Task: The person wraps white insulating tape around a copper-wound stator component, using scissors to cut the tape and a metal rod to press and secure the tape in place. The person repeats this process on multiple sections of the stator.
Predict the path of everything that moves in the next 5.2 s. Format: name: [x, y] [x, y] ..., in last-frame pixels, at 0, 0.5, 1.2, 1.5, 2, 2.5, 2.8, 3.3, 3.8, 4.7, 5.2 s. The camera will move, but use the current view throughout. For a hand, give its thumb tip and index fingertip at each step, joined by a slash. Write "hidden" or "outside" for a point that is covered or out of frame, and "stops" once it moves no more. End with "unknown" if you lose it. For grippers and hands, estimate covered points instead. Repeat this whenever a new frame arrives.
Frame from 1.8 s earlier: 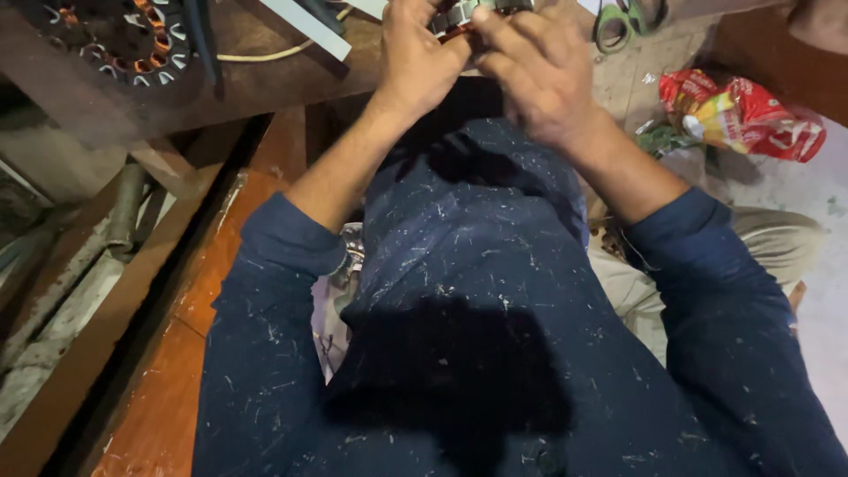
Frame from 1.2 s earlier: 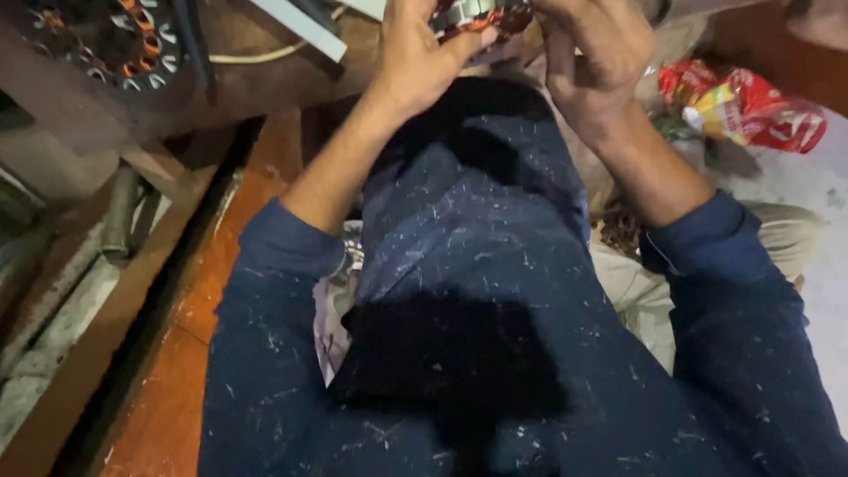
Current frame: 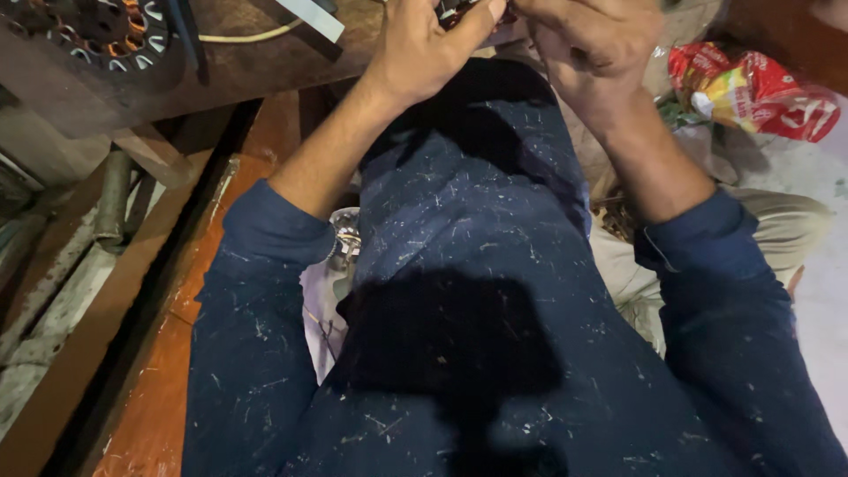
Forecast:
copper-wound stator with metal shaft: [464, 11] [466, 14] [518, 42] [527, 29] [521, 37] [506, 50] [452, 15] outside [408, 10] stops
small white insulation piece: hidden hidden hidden hidden hidden hidden [506, 8] [512, 2] [511, 29] [476, 7] [506, 2]
small white insulation piece: hidden hidden hidden hidden hidden hidden outside outside outside outside [577, 38]
right hand: [546, 7]/[525, 6] [528, 11]/[510, 4] [520, 58]/[540, 1] [520, 59]/[531, 15] [515, 54]/outside [511, 56]/[520, 2] outside [507, 47]/outside [526, 24]/[526, 4] [498, 21]/outside [542, 4]/outside

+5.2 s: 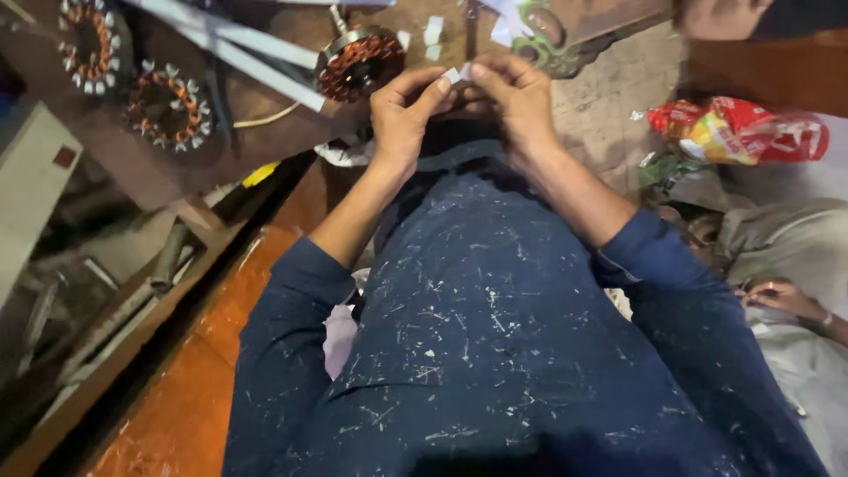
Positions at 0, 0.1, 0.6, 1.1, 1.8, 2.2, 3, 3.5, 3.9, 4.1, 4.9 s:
green-handled scissors: [530, 33] [530, 33] [530, 33] [512, 27] [493, 111] [481, 97] [512, 31] stops
small white insulation piece: [452, 76] [463, 74] [484, 61] [462, 57] [470, 49] [461, 52] [462, 83] [466, 86] [469, 83] [468, 84] [452, 93]
left hand: [443, 83]/[444, 72] [454, 83]/[456, 69] [484, 75]/[483, 56] [457, 65]/[458, 51] [464, 56]/[468, 40] [453, 59]/[456, 46] [451, 92]/[452, 76] [457, 95]/[459, 77] [459, 89]/[459, 76] [458, 91]/[461, 81] [447, 91]/[447, 83]
right hand: [480, 73]/[477, 68] [481, 71]/[477, 68] [497, 61]/[492, 63] [520, 60]/[521, 14] [480, 175]/[492, 75] [478, 145]/[484, 66] [477, 79]/[470, 75] [480, 80]/[473, 72] [481, 82]/[475, 71] [477, 86]/[473, 76] [464, 100]/[451, 77]

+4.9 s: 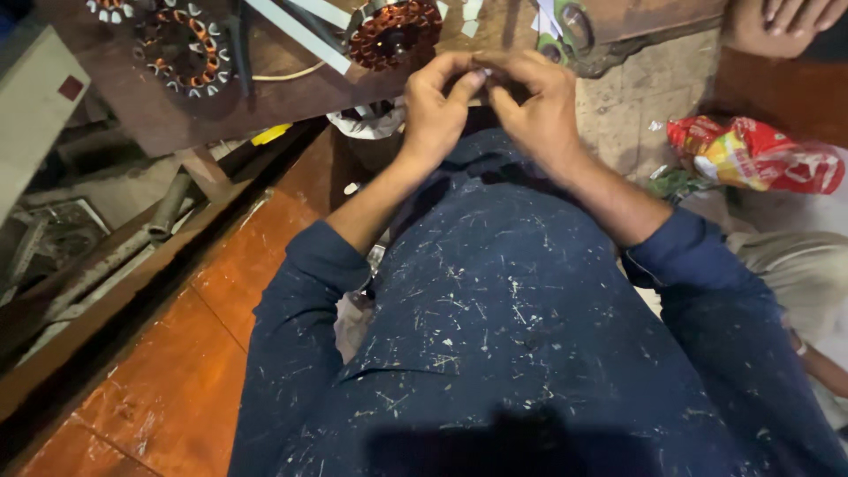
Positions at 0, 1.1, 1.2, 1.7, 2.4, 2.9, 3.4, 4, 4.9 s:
copper-wound stator with metal shaft: [394, 33] [396, 14] [396, 14] [408, 15] [394, 1] outside [407, 13] [424, 0] [432, 6]
small white insulation piece: [485, 73] hidden hidden [450, 28] [450, 17] hidden hidden hidden hidden
left hand: [479, 71]/[480, 62] [438, 38]/[426, 26] [439, 36]/[428, 29] [446, 41]/[440, 23] [446, 29]/[443, 30] [444, 27]/[440, 25] [446, 29]/[435, 20] [452, 35]/[443, 11] [453, 30]/[444, 19]
right hand: [497, 82]/[487, 56] [464, 36]/[457, 29] [466, 35]/[458, 28] [470, 29]/[462, 24] [466, 26]/[458, 13] [460, 25]/[445, 11] unknown

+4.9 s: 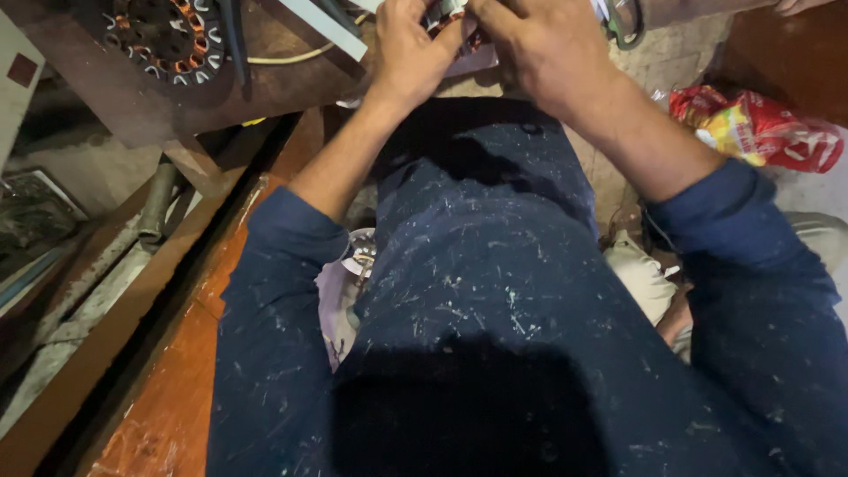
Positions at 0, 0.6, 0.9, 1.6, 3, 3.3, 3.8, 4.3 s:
copper-wound stator with metal shaft: [457, 21] [463, 28] [478, 66] [483, 42] [459, 34] stops
left hand: [467, 18]/[457, 3] [475, 45]/[460, 11] [488, 90]/[477, 51] [479, 63]/[469, 27] [470, 40]/[466, 14] [471, 33]/[464, 12] [474, 19]/[467, 18] [477, 23]/[471, 15]
right hand: [499, 59]/[482, 12] [503, 39]/[495, 5] [498, 84]/[504, 44] [521, 36]/[524, 7] [508, 28]/[502, 23] [503, 27]/[488, 18] [503, 22]/[492, 16] [509, 31]/[497, 31]

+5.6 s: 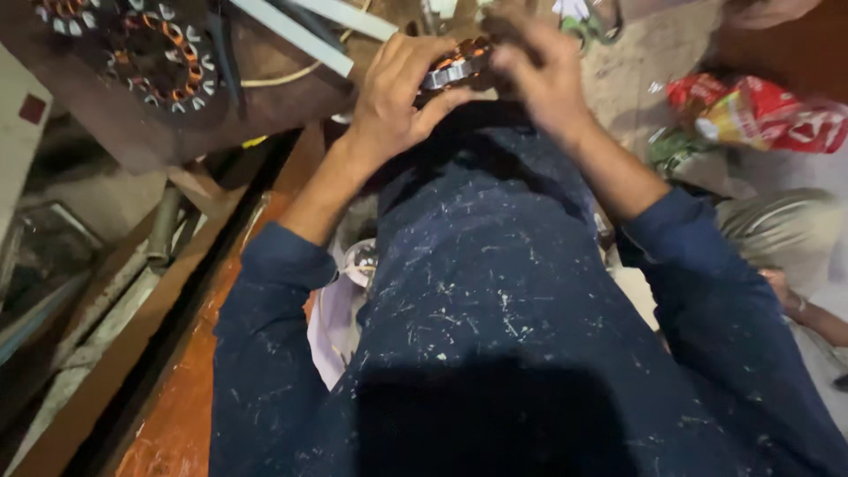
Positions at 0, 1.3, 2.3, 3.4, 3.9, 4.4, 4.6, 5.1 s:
copper-wound stator with metal shaft: [454, 65] [429, 49] [420, 48] [452, 76] [456, 74] [465, 70] [482, 91] [632, 241]
left hand: [459, 86]/[448, 48] [442, 53]/[435, 23] [448, 33]/[444, 28] [464, 98]/[446, 66] [456, 93]/[452, 61] [474, 77]/[463, 49] [497, 104]/[471, 37] [618, 271]/[589, 265]
right hand: [499, 45]/[499, 20] [474, 43]/[466, 35] [470, 45]/[446, 39] [474, 89]/[477, 56] [477, 84]/[478, 49] [487, 68]/[484, 35] [508, 83]/[507, 44] [626, 261]/[680, 180]

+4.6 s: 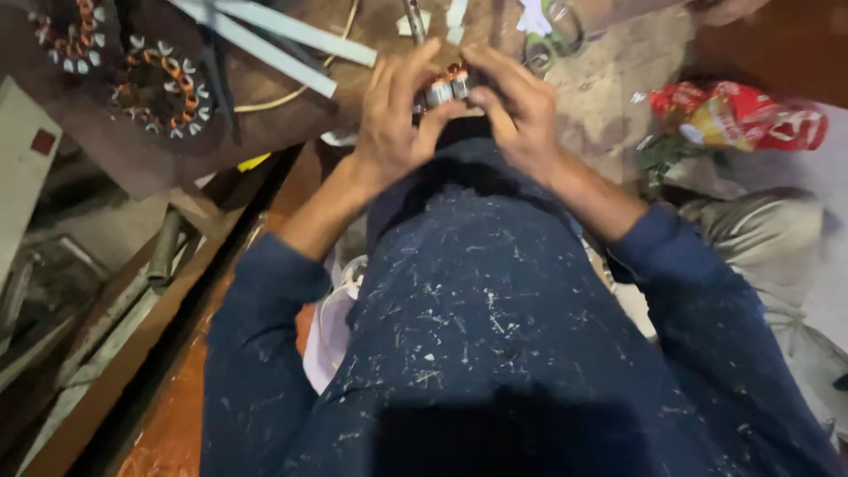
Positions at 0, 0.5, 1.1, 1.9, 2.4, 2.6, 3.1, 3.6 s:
copper-wound stator with metal shaft: [445, 86] [554, 177] [512, 220] [383, 72] [380, 71] [382, 73] [352, 67] [352, 67]
small white insulation piece: hidden hidden hidden hidden hidden [440, 30] [414, 64] [422, 67]
small white insulation piece: hidden hidden hidden hidden hidden hidden [433, 44] [443, 62]
left hand: [466, 104]/[435, 42] [569, 231]/[534, 218] [548, 294]/[474, 276] [377, 64]/[342, 29] [372, 64]/[359, 40] [380, 62]/[364, 32] [409, 60]/[406, 48] [414, 74]/[414, 64]
right hand: [476, 86]/[473, 51] [578, 224]/[617, 144] [541, 263]/[584, 203] [447, 29]/[447, 8] [453, 40]/[450, 9] [453, 35]/[456, 20] [439, 69]/[439, 40] [452, 71]/[450, 70]

